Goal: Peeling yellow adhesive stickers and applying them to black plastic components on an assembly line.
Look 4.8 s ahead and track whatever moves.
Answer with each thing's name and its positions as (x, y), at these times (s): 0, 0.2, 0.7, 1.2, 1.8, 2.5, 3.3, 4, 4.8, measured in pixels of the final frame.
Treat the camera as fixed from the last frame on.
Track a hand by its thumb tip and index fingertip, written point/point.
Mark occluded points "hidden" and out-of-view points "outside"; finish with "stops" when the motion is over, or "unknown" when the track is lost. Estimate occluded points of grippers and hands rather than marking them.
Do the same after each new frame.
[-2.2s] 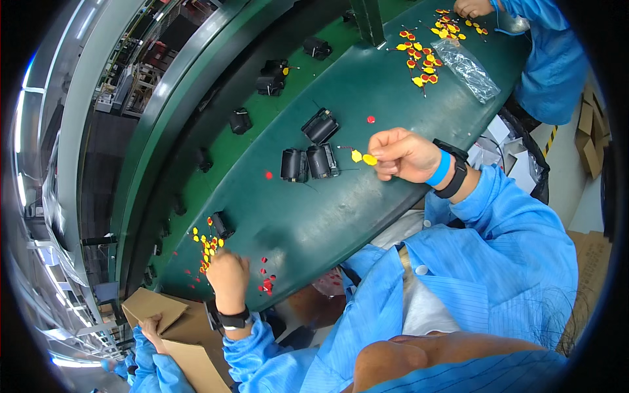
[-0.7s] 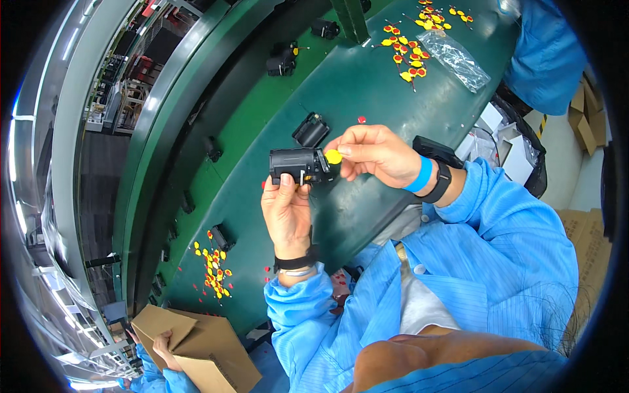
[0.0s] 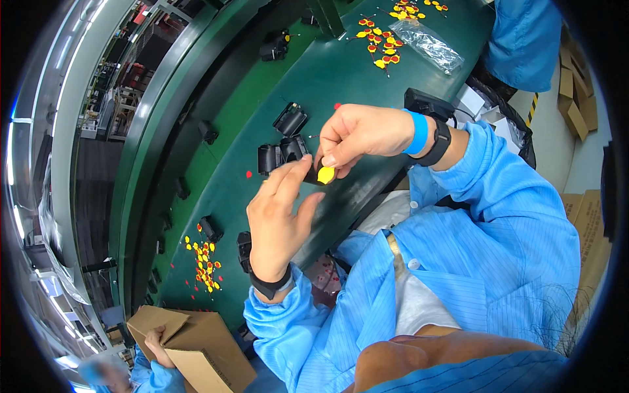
black plastic component: (311, 173) (307, 176) (305, 166) (305, 171) (305, 177) (274, 143) (229, 87) stops
yellow sticker with wire: (325, 175) (318, 167) (317, 167) (318, 174) (323, 187) (289, 150) (232, 95) hidden hidden
yellow sticker with wire: hidden hidden hidden hidden hidden hidden (362, 24) (311, 156) (312, 173)
left hand: (317, 194)/(309, 162) (316, 190)/(304, 179) (319, 182)/(309, 180) (319, 185)/(313, 184) (322, 192)/(317, 195) (282, 158)/(279, 158) (223, 132)/(216, 127) (307, 158)/(308, 154) (305, 181)/(305, 177)
right hand: (325, 164)/(330, 169) (325, 153)/(329, 161) (325, 159)/(331, 160) (323, 168)/(335, 165) (322, 185)/(316, 174) (308, 145)/(294, 126) (371, 27)/(372, 24) (318, 148)/(316, 158) (318, 167)/(322, 174)

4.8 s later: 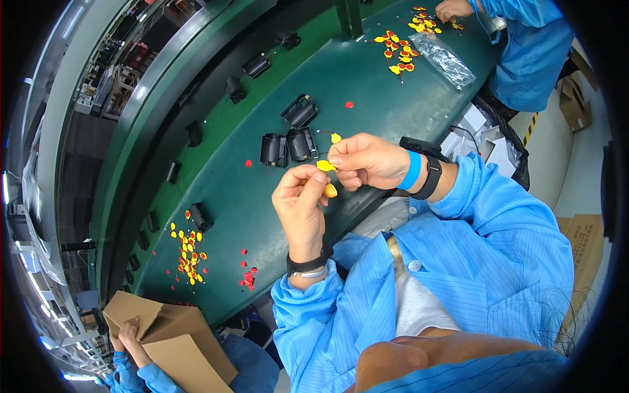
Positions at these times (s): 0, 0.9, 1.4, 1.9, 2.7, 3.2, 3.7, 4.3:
black plastic component: (173, 171) (173, 171) (183, 141) (188, 128) (337, 138) (358, 168) (336, 135) (324, 141)
yellow sticker with wire: (325, 165) (351, 141) (371, 101) (376, 96) (333, 156) (341, 128) (338, 136) (336, 139)
left hand: (318, 172)/(317, 168) (221, 256)/(217, 248) (198, 139)/(197, 136) (188, 152)/(184, 151) (321, 187)/(304, 141) (315, 183)/(306, 153) (298, 166)/(310, 153) (316, 176)/(291, 157)
right hand: (333, 159)/(335, 167) (358, 132)/(366, 140) (378, 101)/(380, 103) (384, 95)/(386, 98) (346, 149)/(336, 161) (356, 129)/(351, 140) (353, 135)/(336, 142) (349, 137)/(337, 147)

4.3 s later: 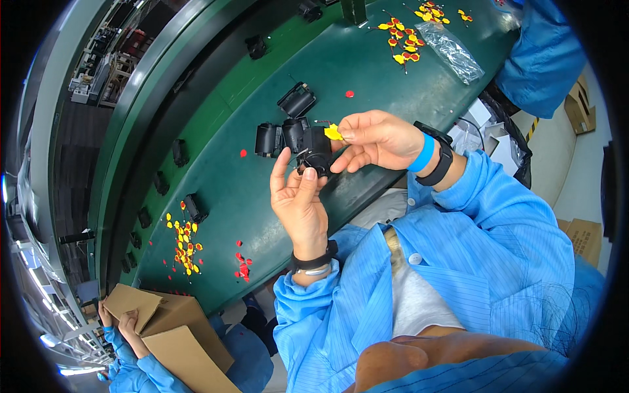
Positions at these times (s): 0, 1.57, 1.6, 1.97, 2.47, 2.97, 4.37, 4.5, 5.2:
black plastic component: (314, 152) (330, 162) (331, 163) (335, 171) (336, 168) (334, 167) (303, 127) (221, 125) (201, 93)
yellow sticker with wire: (333, 133) (338, 169) (339, 170) (344, 176) (345, 174) (340, 176) (311, 156) (220, 131) (203, 89)
left hand: (312, 170)/(287, 150) (339, 186)/(328, 185) (339, 187)/(329, 186) (343, 193)/(332, 192) (345, 189)/(333, 187) (344, 189)/(333, 190) (305, 165)/(296, 167) (223, 140)/(217, 143) (201, 109)/(198, 103)
right hand: (348, 131)/(335, 140) (350, 163)/(353, 166) (350, 165)/(354, 167) (354, 171)/(358, 171) (355, 171)/(358, 170) (351, 174)/(355, 171) (329, 151)/(315, 138) (367, 76)/(359, 61) (363, 28)/(365, 26)

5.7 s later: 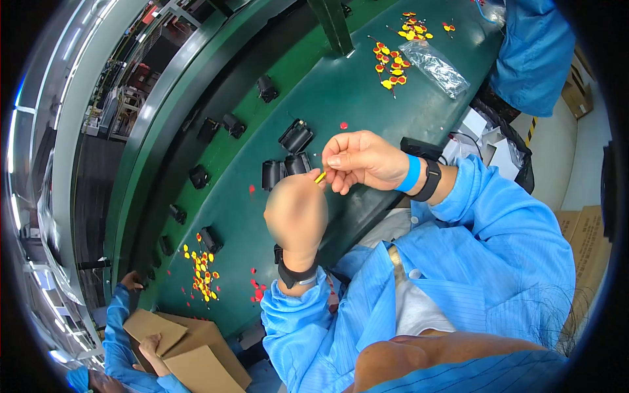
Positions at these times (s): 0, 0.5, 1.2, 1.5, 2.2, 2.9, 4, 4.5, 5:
black plastic component: (200, 176) (200, 176) (200, 176) (200, 176) (200, 176) (200, 176) (262, 78) (268, 64) (337, 191)
yellow sticker with wire: (320, 178) (337, 196) (324, 196) (319, 198) (329, 196) (329, 180) (360, 116) (348, 117) (340, 179)
left hand: (318, 181)/(316, 173) (332, 211)/(330, 199) (319, 207)/(319, 202) (312, 209)/(312, 205) (307, 268)/(305, 268) (165, 304)/(168, 290) (247, 111)/(257, 98) (245, 125)/(237, 123) (319, 199)/(312, 183)
right hand: (334, 160)/(326, 163) (349, 194)/(347, 194) (334, 193)/(336, 197) (328, 195)/(330, 198) (336, 194)/(335, 198) (341, 172)/(347, 176) (367, 115)/(369, 119) (356, 115)/(356, 120) (350, 172)/(355, 178)

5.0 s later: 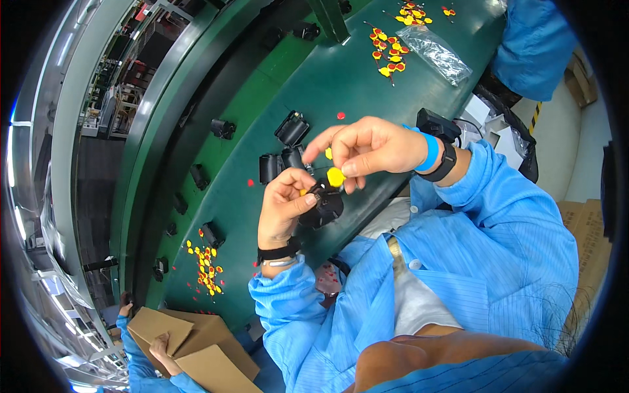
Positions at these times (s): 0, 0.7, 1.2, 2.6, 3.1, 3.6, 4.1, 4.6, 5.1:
black plastic component: (321, 205) (324, 192) (315, 186) (294, 200) (237, 138) (219, 125) stops
yellow sticker with wire: (335, 177) (335, 192) (320, 194) (308, 211) (251, 145) (222, 126) (231, 123) stops
yellow sticker with wire: hidden hidden hidden hidden hidden hidden (369, 55) (324, 155) (331, 163)
left hand: (315, 195)/(308, 178) (333, 203)/(326, 195) (330, 201)/(322, 198) (330, 207)/(324, 209) (250, 160)/(244, 160) (219, 135)/(210, 129) (291, 152)/(286, 142) (324, 159)/(324, 151) (325, 186)/(324, 176)
right hand: (345, 170)/(351, 174) (343, 179)/(346, 181) (343, 189)/(345, 187) (328, 202)/(329, 197) (343, 107)/(332, 92) (383, 66)/(389, 63) (385, 61)/(384, 61) (344, 155)/(347, 157) (341, 160)/(343, 167)

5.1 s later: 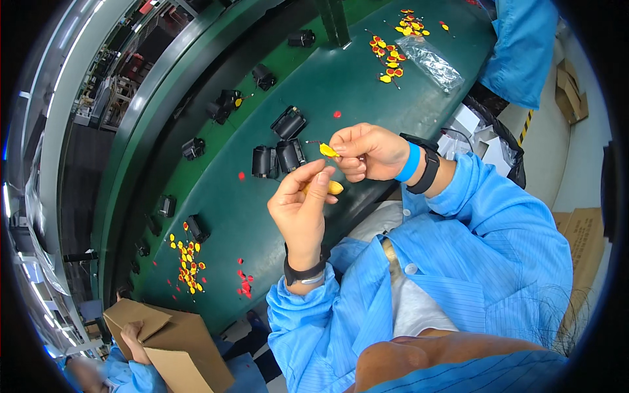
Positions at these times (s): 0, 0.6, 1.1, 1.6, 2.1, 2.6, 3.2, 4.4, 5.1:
black plastic component: (262, 77) (262, 77) (262, 77) (262, 77) (262, 77) (262, 77) (322, 16) (325, 160) (328, 163)
yellow sticker with wire: (328, 150) (320, 176) (325, 178) (334, 152) (341, 125) (349, 122) (347, 126) (337, 168) (337, 167)
left hand: (322, 171)/(321, 162) (314, 186)/(312, 183) (293, 301)/(293, 303) (295, 299)/(291, 301) (284, 314)/(284, 313) (270, 52)/(276, 47) (290, 47)/(288, 45) (328, 186)/(322, 191) (333, 186)/(324, 191)
right hand: (338, 147)/(340, 155) (328, 169)/(333, 176) (331, 171)/(336, 175) (339, 149)/(345, 155) (347, 123)/(349, 129) (355, 121)/(357, 128) (355, 126)/(353, 130) (345, 165)/(353, 164) (342, 164)/(349, 162)

